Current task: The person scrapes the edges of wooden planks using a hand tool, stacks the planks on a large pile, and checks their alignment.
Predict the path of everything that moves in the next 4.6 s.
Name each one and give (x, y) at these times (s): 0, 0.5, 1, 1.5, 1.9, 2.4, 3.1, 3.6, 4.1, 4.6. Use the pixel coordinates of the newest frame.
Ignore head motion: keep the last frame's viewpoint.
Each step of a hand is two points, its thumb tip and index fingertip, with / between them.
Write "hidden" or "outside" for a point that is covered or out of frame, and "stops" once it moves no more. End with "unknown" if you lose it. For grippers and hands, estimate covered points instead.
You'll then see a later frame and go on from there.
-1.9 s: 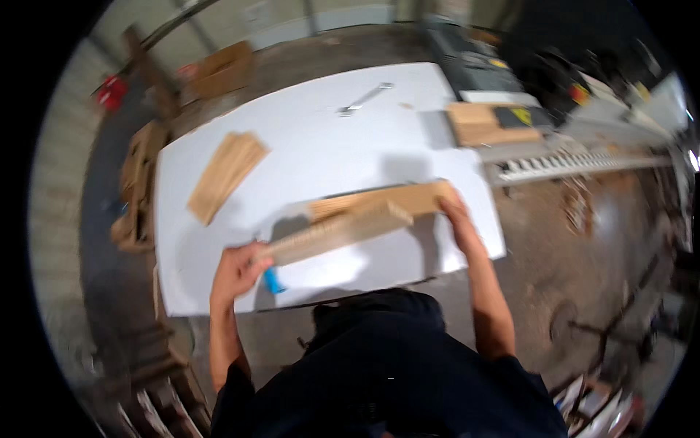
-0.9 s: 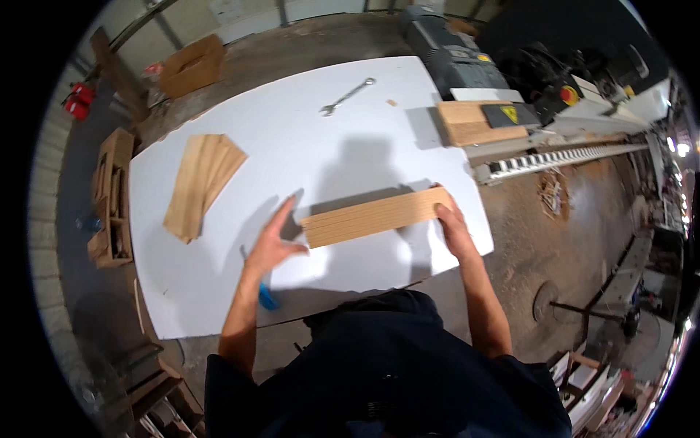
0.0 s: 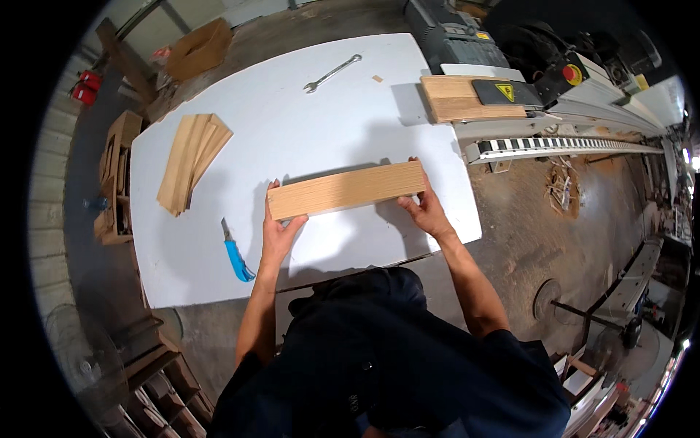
bundle of wooden planks: (347, 189) (350, 191) (348, 190) (353, 192) (363, 190) (350, 195) (348, 195) (348, 196) (346, 197) (283, 299)
light wooden plank: hidden hidden hidden (313, 193) (254, 201) (188, 173) (182, 170) stops
left hand: (305, 218)/(274, 184) (311, 219)/(278, 190) (284, 209)/(268, 193) (248, 208)/(245, 190) (199, 215)/(199, 211) (156, 210)/(159, 212) (305, 219)/(275, 191) (295, 224)/(278, 200) (304, 232)/(283, 211) (278, 349)/(255, 348)
right hand: (397, 201)/(416, 162) (403, 204)/(412, 172) (421, 192)/(420, 166) (429, 167)/(416, 161) (436, 167)/(419, 168) (421, 163)/(406, 168) (426, 183)/(422, 166) (409, 196)/(418, 169) (417, 192)/(415, 180) (318, 226)/(320, 218)

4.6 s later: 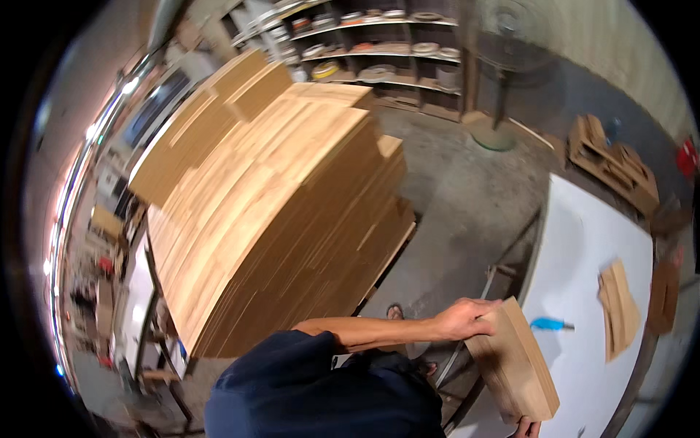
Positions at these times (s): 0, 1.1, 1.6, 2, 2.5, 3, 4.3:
bundle of wooden planks: (514, 361) (268, 94) (250, 92) (250, 95) (250, 89) (248, 88) (255, 96)
left hand: (492, 332)/(502, 303) (233, 113)/(233, 127) (221, 104)/(220, 117) (216, 106)/(220, 119) (233, 115)/(231, 117) (232, 115)/(230, 118) (282, 244)/(268, 251)
right hand: (529, 416)/(529, 415) (299, 60)/(303, 62) (271, 62)/(273, 65) (284, 70)/(285, 64) (286, 73)/(283, 71) (283, 72)/(284, 73) (294, 90)/(290, 90)

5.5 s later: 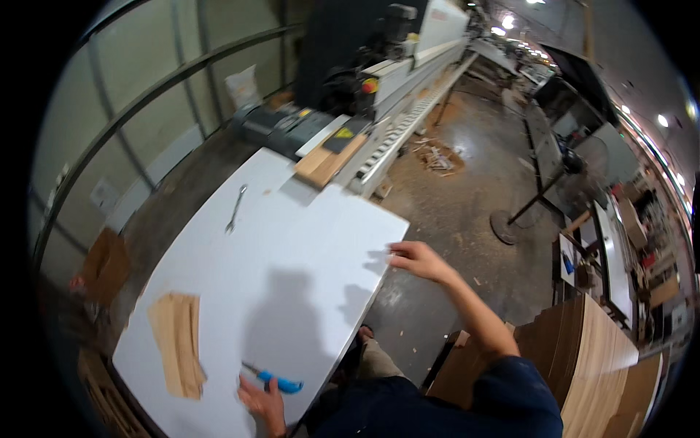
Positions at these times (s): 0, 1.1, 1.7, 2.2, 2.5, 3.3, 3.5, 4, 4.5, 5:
wooden plank with dark grain streak: (328, 160) (303, 230) (341, 245) (371, 236) (406, 220) (415, 213) (416, 212) (397, 204) (388, 206) (387, 208)
blue utility knife: (273, 380) (319, 278) (312, 276) (326, 280) (328, 270) (350, 277) (351, 279) (311, 286) (347, 284) (343, 283)
left hand: (271, 381)/(241, 374) (303, 273)/(297, 271) (305, 277)/(298, 269) (313, 280)/(308, 272) (321, 272)/(317, 261) (356, 289)/(345, 281) (359, 288)/(348, 279) (320, 291)/(311, 287) (360, 285)/(341, 270) (351, 283)/(330, 261)
right hand: (394, 259)/(393, 246) (313, 258)/(315, 263) (328, 271)/(316, 266) (343, 270)/(331, 261) (375, 244)/(364, 232) (384, 241)/(373, 221) (385, 242)/(374, 224) (390, 243)/(371, 224) (390, 232)/(373, 223) (384, 235)/(365, 229)

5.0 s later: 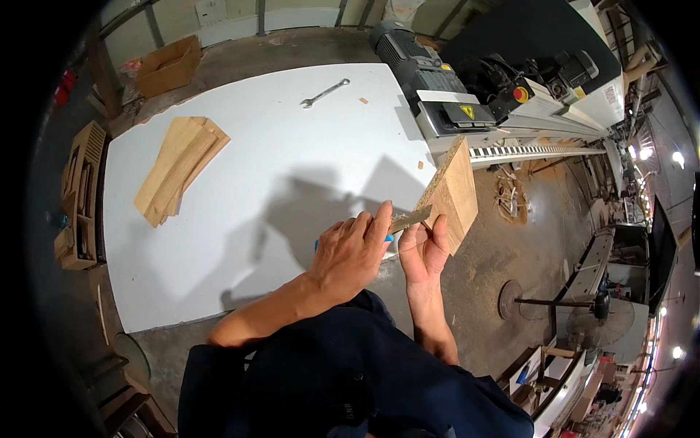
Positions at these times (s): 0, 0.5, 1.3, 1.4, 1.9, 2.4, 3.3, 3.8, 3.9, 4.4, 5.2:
wooden plank with dark grain streak: (451, 197) (425, 200) (394, 189) (395, 184) (382, 183) (414, 172) (418, 172) (401, 171) (395, 176) (379, 193) (361, 211)
blue utility knife: (377, 232) (326, 220) (301, 232) (298, 228) (283, 225) (301, 221) (314, 226) (311, 213) (308, 205) (321, 193) (336, 168)
left hand: (378, 236)/(378, 201) (343, 215)/(342, 205) (311, 229)/(316, 215) (310, 228)/(315, 209) (306, 221)/(307, 203) (328, 217)/(336, 187) (335, 202)/(347, 181) (349, 199)/(347, 162) (349, 193)/(342, 154) (371, 198)/(367, 157) (365, 168)/(361, 165)
right hand: (440, 219)/(427, 199) (381, 219)/(381, 199) (454, 206)/(445, 199) (457, 209)/(446, 205) (447, 215)/(441, 202) (476, 220)/(475, 202) (471, 229)/(469, 215) (453, 232)/(450, 220) (445, 236)/(441, 225) (419, 250)/(411, 243) (386, 233)/(392, 222)

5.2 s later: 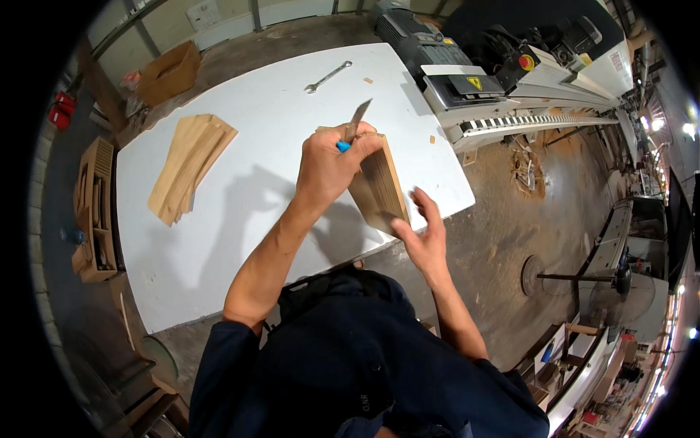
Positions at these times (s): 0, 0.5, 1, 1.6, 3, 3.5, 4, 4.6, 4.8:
wooden plank with dark grain streak: (378, 186) (378, 185) (389, 187) (392, 192) outside hidden outside outside (425, 370)
blue utility knife: (347, 139) (324, 156) (277, 195) (280, 214) stops
left hand: (379, 142)/(375, 140) (337, 123)/(344, 125) (294, 182)/(284, 176) (381, 214)/(382, 204) outside outside outside outside (424, 307)/(437, 298)
right hand: (405, 208)/(411, 198) (407, 194)/(400, 195) (419, 202)/(410, 203) (440, 199)/(423, 199) outside outside outside outside outside

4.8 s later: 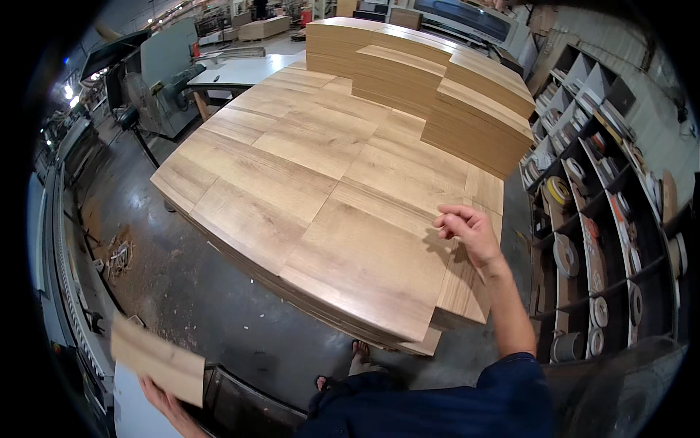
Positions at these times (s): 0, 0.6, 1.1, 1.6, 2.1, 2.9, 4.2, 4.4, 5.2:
bundle of wooden planks: (485, 109) (485, 109) (485, 109) (485, 109) (485, 109) (477, 137) (466, 134) (458, 132) (427, 130)
wooden plank with dark grain streak: (156, 359) hidden hidden outside stops
left hand: (146, 377)/(143, 365) (182, 406)/(177, 405) (156, 360)/(147, 354) (396, 129)/(377, 127) (393, 78)/(375, 84) (412, 84)/(399, 95) (468, 120)/(448, 128) (477, 111)/(445, 126) (420, 93)/(379, 108)
right hand: (450, 215)/(441, 208) (481, 252)/(475, 248) (525, 235)/(521, 227) (534, 233)/(532, 222) (516, 182)/(521, 154) (511, 209)/(511, 173) (515, 170)/(509, 155) (511, 174)/(505, 162) (517, 174)/(509, 163)

